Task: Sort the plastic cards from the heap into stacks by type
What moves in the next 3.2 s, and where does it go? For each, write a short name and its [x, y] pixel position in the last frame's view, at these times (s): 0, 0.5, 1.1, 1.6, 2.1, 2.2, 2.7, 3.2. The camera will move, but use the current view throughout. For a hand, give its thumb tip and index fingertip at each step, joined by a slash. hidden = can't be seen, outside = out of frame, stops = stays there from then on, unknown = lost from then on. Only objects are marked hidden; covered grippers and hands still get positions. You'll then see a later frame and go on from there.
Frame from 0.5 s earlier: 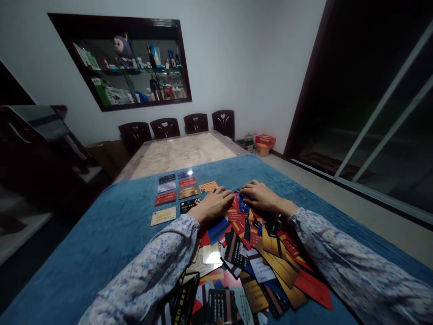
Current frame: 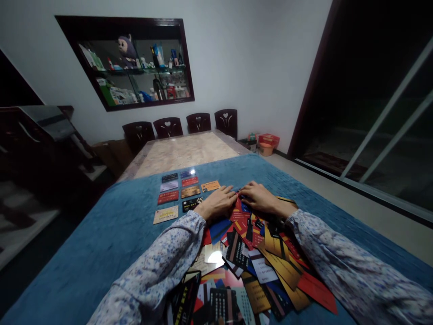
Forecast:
gold plastic card: hidden hidden hidden [227, 200] [224, 204] stops
left hand: [232, 207]/[239, 199] [233, 210]/[231, 206] [226, 213]/[236, 207] [224, 213]/[226, 212] unknown
right hand: [242, 200]/[238, 197] [242, 200]/[236, 200] [242, 203]/[236, 201] [234, 213]/[231, 208] [229, 211]/[229, 214] [228, 210]/[227, 214] [235, 208]/[227, 209] [232, 205]/[228, 207]

